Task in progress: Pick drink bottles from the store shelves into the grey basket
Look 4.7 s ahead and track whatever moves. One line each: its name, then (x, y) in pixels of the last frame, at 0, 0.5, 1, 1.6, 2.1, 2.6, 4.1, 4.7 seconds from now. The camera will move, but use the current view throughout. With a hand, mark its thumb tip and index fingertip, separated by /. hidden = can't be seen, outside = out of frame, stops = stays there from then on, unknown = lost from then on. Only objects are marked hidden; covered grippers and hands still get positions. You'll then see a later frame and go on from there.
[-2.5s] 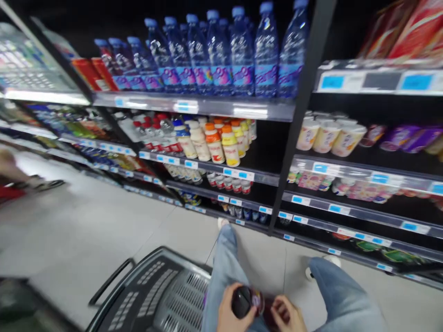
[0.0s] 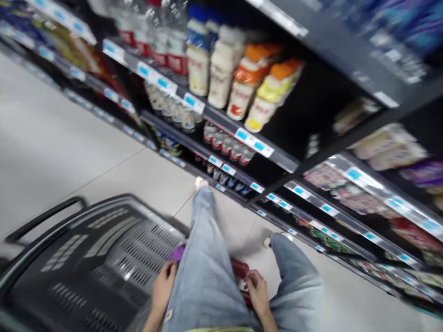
cream-yellow milk tea cup with white lid: (404, 155) (404, 155) (404, 155) (397, 154) (385, 233) hidden (255, 280) (253, 277)
left hand: (175, 263)/(178, 263) (215, 228)/(211, 217) (215, 225)/(211, 214) (216, 223)/(214, 214) (214, 224)/(213, 214) (217, 223)/(214, 215) (252, 273)/(248, 270) (249, 261)/(243, 263)
right hand: (247, 274)/(247, 278) (282, 254)/(282, 248) (397, 163)/(434, 160) (372, 156)/(403, 160) (364, 220)/(384, 226) unknown

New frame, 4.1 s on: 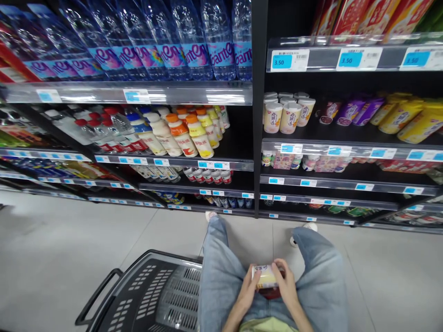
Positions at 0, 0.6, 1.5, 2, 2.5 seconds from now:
cream-yellow milk tea cup with white lid: (265, 276) (262, 274) (184, 292) hidden hidden
left hand: (258, 270)/(261, 270) (253, 262)/(256, 267) (177, 291)/(172, 294) unknown
right hand: (274, 265)/(273, 263) (267, 273)/(267, 262) (272, 274)/(273, 272) (273, 279)/(277, 276) (273, 282)/(279, 281)

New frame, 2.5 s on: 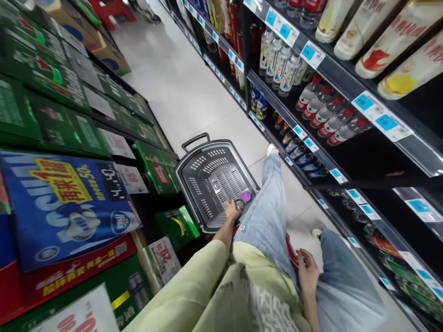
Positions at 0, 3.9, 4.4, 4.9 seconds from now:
cream-yellow milk tea cup with white lid: hidden outside outside (311, 260)

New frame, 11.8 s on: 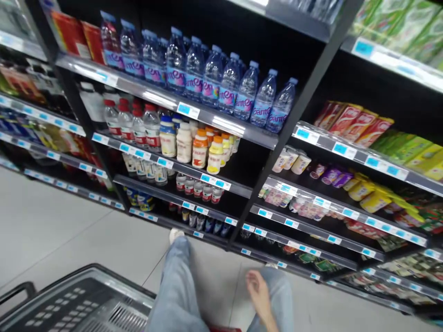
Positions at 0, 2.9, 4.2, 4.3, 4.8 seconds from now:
cream-yellow milk tea cup with white lid: (280, 161) (234, 305) (235, 306) (235, 309) outside
right hand: (247, 277)/(246, 274) (236, 293)/(234, 293) (241, 291)/(237, 292) (240, 292)/(237, 291) (226, 330)/(226, 320)

